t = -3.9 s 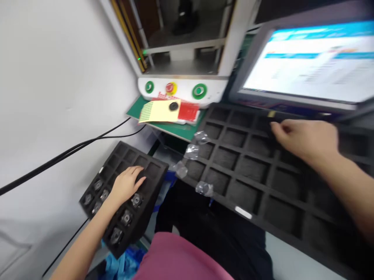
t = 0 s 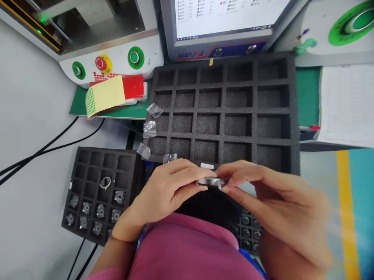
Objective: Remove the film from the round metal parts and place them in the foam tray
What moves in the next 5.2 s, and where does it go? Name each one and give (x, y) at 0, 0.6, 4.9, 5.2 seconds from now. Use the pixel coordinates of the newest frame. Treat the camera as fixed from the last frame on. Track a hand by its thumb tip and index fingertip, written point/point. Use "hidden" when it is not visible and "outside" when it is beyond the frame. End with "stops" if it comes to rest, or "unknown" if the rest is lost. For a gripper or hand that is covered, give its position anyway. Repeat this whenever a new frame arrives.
round black and silver metal part: (211, 183) (213, 188) (117, 89) (117, 89)
round black and silver metal part: hidden hidden (112, 184) (178, 178)
clear protective film: hidden hidden (113, 183) (180, 177)
left hand: (210, 187)/(216, 177) (213, 194)/(226, 185) (115, 182)/(117, 182) (188, 186)/(187, 178)
right hand: (220, 184)/(227, 190) (226, 188)/(229, 197) (214, 175)/(215, 171) (185, 179)/(188, 162)

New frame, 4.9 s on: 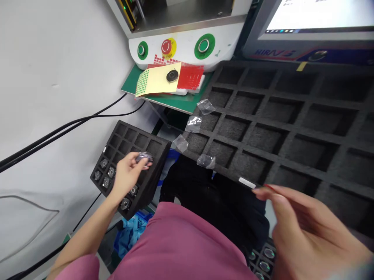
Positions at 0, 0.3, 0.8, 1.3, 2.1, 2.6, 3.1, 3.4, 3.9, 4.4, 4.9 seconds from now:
round black and silver metal part: (144, 159) (217, 178) (225, 174) (240, 173) (277, 183) (277, 199) (277, 197) (280, 196) (304, 187) (324, 193) (323, 191)
clear protective film: (144, 158) (217, 178) (226, 189) outside outside stops
left hand: (148, 158)/(147, 159) (226, 190)/(225, 182) (236, 191)/(234, 176) (244, 173)/(249, 173) (284, 193)/(278, 183) (285, 216)/(325, 206) (290, 215)/(322, 203) (290, 212)/(318, 201) (301, 204)/(329, 180) (301, 218)/outside (304, 220)/(366, 173)
right hand: (267, 191)/(272, 188) (226, 182)/(240, 167) (239, 195)/(238, 194) outside (339, 206)/(354, 218) (305, 196)/(326, 202) (295, 194)/(322, 201) (296, 191)/(310, 201) (308, 205)/(321, 213) (313, 204)/(319, 219) (306, 201)/(311, 218)

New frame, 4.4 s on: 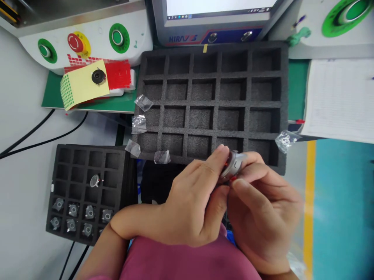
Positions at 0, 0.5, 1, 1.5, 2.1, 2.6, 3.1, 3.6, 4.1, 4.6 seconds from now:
round black and silver metal part: (232, 166) (231, 164) (230, 162) (216, 168) (235, 179) (237, 184) (231, 180) (225, 176) (219, 170) (219, 170)
left hand: (226, 194)/(252, 148) (229, 194)/(245, 142) (225, 184)/(239, 142) (213, 178)/(218, 163) (228, 186)/(228, 182) (222, 186)/(233, 175) (219, 181)/(226, 173) (210, 178)/(222, 167) (211, 176)/(223, 163) (213, 176)/(215, 166)
right hand: (229, 179)/(236, 190) (226, 176)/(232, 191) (225, 174)/(234, 190) (242, 163)/(232, 149) (230, 180)/(223, 172) (239, 182)/(242, 186) (266, 189)/(230, 179) (224, 170)/(220, 171) (225, 167)/(223, 167) (225, 171)/(212, 162)

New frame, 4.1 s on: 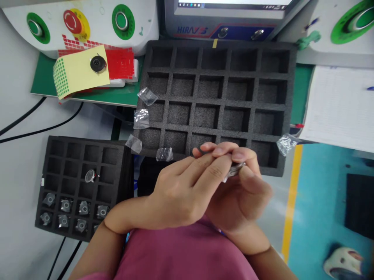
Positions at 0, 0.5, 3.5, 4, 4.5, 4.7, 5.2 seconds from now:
round black and silver metal part: (234, 170) (234, 170) hidden hidden (243, 174) (230, 180) (248, 186)
left hand: (225, 176)/(236, 163) (226, 176)/(227, 166) unknown
right hand: (242, 168)/(243, 168) (242, 171)/(230, 161) unknown

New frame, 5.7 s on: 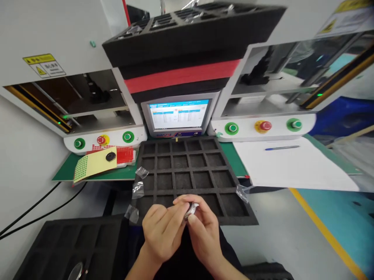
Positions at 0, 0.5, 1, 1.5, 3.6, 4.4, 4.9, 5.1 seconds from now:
round black and silver metal part: (191, 210) (188, 213) (191, 207) (194, 211) (194, 214) (194, 215) (195, 214) (197, 217)
left hand: (186, 219)/(189, 208) (186, 217)/(188, 205) (191, 210)/(192, 201) (187, 212)/(192, 204) (181, 217)/(189, 214) (195, 220)/(197, 209) (196, 221)/(195, 207) (194, 221)/(196, 212)
right hand: (191, 216)/(185, 203) (188, 211)/(183, 204) (195, 207)/(187, 197) (191, 208)/(185, 199) (198, 223)/(185, 209) (196, 215)/(187, 208) (195, 213)/(189, 207) (194, 214)/(188, 212)

